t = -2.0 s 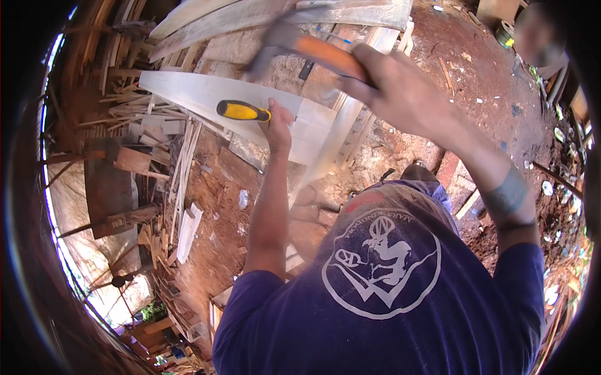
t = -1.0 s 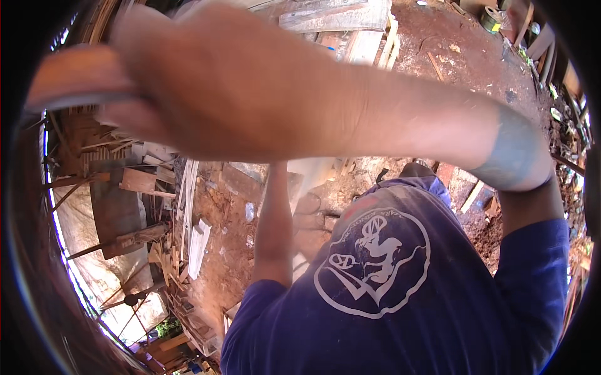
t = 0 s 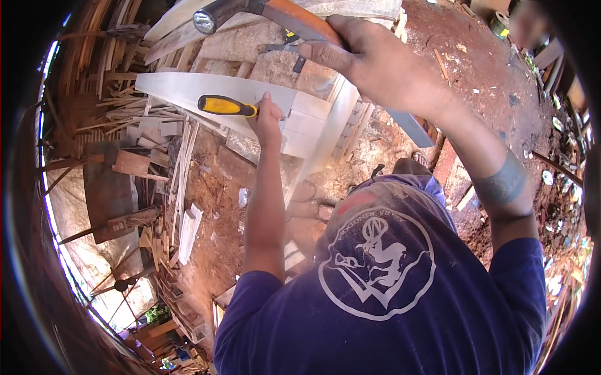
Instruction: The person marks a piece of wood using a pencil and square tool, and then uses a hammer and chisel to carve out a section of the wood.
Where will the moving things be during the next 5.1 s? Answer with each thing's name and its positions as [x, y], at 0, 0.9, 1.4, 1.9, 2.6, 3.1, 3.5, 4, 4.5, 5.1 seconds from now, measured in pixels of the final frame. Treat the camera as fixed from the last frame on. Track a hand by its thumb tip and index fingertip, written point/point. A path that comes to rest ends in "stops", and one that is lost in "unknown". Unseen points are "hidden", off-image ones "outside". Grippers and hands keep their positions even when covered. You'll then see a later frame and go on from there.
claw hammer with orange and grey handle: [305, 23] [253, 26] [263, 36] [260, 44] [247, 46] [272, 87] [267, 84] [254, 63] [324, 34] [357, 39]
chisel with yellow and black handle: [242, 109] [244, 108] [244, 111] [245, 110] [246, 109] [257, 106] [257, 110] [259, 112] [262, 113] [232, 124]
left hand: [265, 94]/[265, 116] [264, 92]/[267, 115] [264, 95]/[267, 117] [264, 96]/[267, 118] [265, 95]/[268, 117] [273, 96]/[269, 92] [276, 97]/[268, 92] [278, 100]/[266, 92] [278, 98]/[282, 119] [247, 106]/[256, 129]
right hand: [304, 49]/[321, 43] [264, 46]/[300, 44] [273, 63]/[291, 41] [267, 72]/[289, 53] [253, 73]/[275, 53] [279, 103]/[297, 85] [265, 96]/[281, 75] [271, 87]/[288, 63] [331, 62]/[351, 62] [350, 58]/[366, 68]

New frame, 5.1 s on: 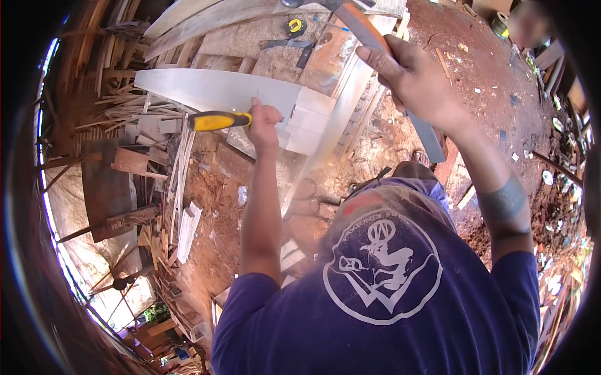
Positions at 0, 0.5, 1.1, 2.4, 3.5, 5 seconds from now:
claw hammer with orange and grey handle: [366, 33] [359, 38] [345, 41] [181, 33] [388, 17] [189, 84]
chisel with yellow and black handle: [235, 119] [246, 113] [248, 110] [260, 111] [221, 138] [233, 129]
left hand: [250, 101]/[259, 124] [263, 97]/[268, 120] [265, 96]/[270, 119] [280, 104]/[280, 103] [245, 114]/[253, 131] [271, 106]/[276, 115]
right hand: [360, 50]/[374, 62] [355, 58]/[372, 66] [345, 62]/[364, 66] [222, 66]/[246, 42] [379, 34]/[393, 49] [251, 107]/[273, 78]

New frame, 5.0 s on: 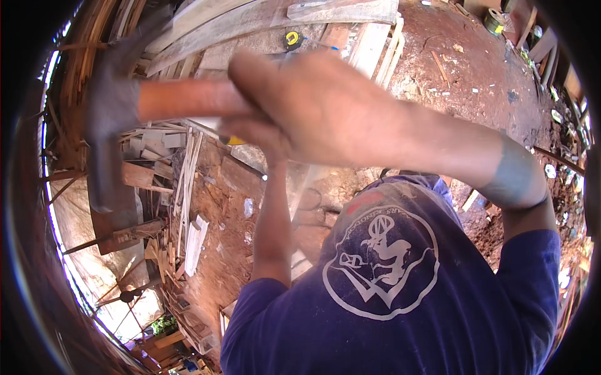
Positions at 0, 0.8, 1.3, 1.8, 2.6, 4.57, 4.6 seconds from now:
claw hammer with orange and grey handle: [195, 98] [122, 114] [392, 33] [430, 116] [453, 248] [419, 178] [411, 177]
chisel with yellow and black handle: [238, 141] [253, 139] [263, 138] [338, 137] [358, 132] [373, 138] [371, 139]
left hand: [274, 117]/[279, 127] [275, 122]/[273, 118] [281, 124]/[283, 131] [340, 122]/[333, 130] [350, 135]/[352, 127] [366, 140]/[366, 135] [365, 140]/[364, 136]
right hand: [254, 119]/[274, 91] [214, 133]/[230, 98] [390, 55]/[403, 62] [421, 128]/[423, 142] [444, 236]/[430, 227] [424, 194]/[428, 189] [423, 195]/[426, 191]

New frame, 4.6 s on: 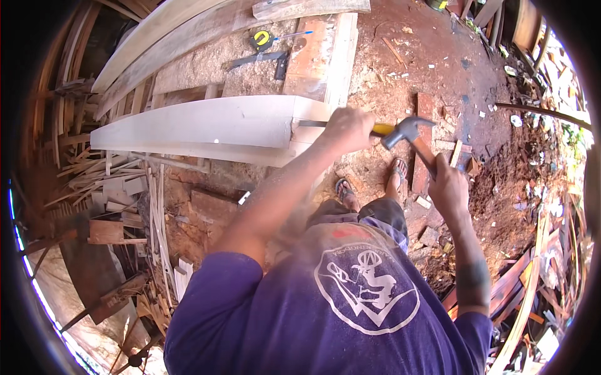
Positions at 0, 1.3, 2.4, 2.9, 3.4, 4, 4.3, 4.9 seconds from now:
claw hammer with orange and grey handle: [425, 155] [452, 198] [491, 214] [410, 182] [417, 185] [444, 200] [443, 203] [464, 209]
chisel with yellow and black handle: [374, 128] [240, 48] [364, 142] [362, 139] [355, 140] [374, 130] [369, 145] [365, 146]
left hand: [368, 131]/[365, 127] [273, 47]/[259, 64] [360, 147]/[363, 136] [356, 143]/[356, 135] [350, 143]/[348, 135] [368, 130]/[372, 124] [361, 149]/[365, 141] [357, 151]/[360, 141]
right hand: [442, 169]/[444, 164] [436, 205]/[440, 207] [476, 203]/[479, 207] [405, 197]/[405, 197] [406, 195]/[409, 192] [426, 208]/[429, 209] [425, 209]/[429, 208] [448, 209]/[450, 210]

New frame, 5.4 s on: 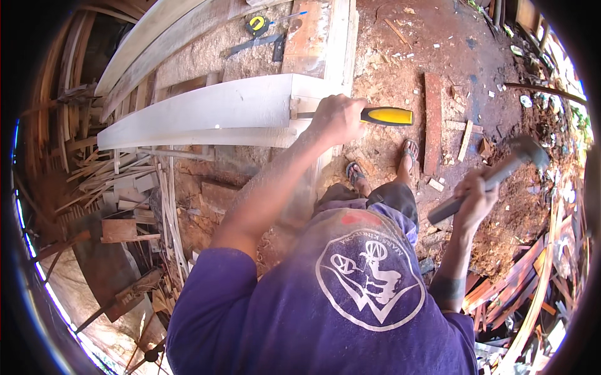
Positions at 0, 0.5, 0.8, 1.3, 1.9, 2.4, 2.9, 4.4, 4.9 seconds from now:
claw hammer with orange and grey handle: [494, 175] [463, 171] [447, 163] [471, 117] [454, 78] [274, 43] [252, 11] [469, 41] [421, 28]
chisel with yellow and black handle: [368, 114] [368, 115] [356, 106] [226, 82] [242, 86] [254, 84] [254, 89] [261, 70] [241, 93]
left hand: [360, 122]/[361, 112] [362, 121]/[358, 113] [353, 110]/[343, 105] [245, 67]/[245, 82] [268, 75]/[261, 87] [279, 78]/[274, 87] [278, 77]/[276, 86] [292, 54]/[285, 75] [269, 72]/[264, 96]
right hand: [468, 173]/[466, 175] [435, 173]/[438, 173] [432, 181]/[435, 178] [455, 134]/[459, 136] [449, 100]/[454, 100] [325, 36]/[310, 17] outside [461, 61]/[464, 62] [423, 57]/[430, 54]

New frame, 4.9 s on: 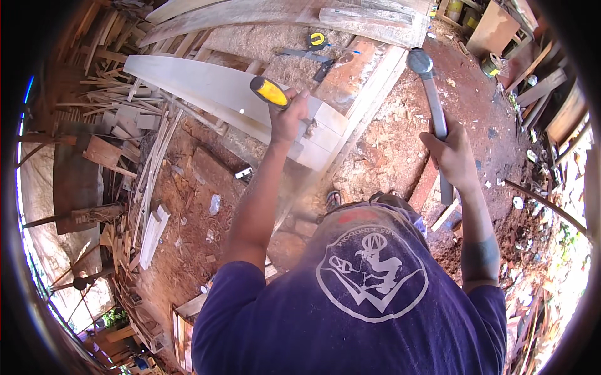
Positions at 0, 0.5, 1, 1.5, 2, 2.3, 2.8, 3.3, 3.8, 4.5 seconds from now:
claw hammer with orange and grey handle: [437, 112] [403, 39] [360, 13] outside [338, 20] [405, 62] [444, 85] [403, 95] [338, 51] [424, 77]
chisel with yellow and black handle: [277, 97] [286, 103] [283, 105] [293, 102] [296, 100] [295, 108] [277, 91] [294, 109] [287, 109] [287, 165]
left hand: [306, 92]/[293, 109] [310, 97]/[298, 113] [310, 98]/[300, 115] [316, 97]/[304, 113] [319, 98]/[305, 112] [316, 104]/[306, 120] [296, 79]/[291, 102] [312, 100]/[302, 118] [308, 100]/[299, 118] [305, 130]/[300, 145]
right hand: [426, 135]/[433, 135] [415, 78]/[421, 62] [395, 55]/[398, 39] [361, 31]/[362, 4] [374, 71]/[368, 55] [412, 98]/[414, 85] [436, 114]/[440, 109] [414, 118]/[417, 110] [390, 74]/[379, 52] [427, 107]/[428, 95]

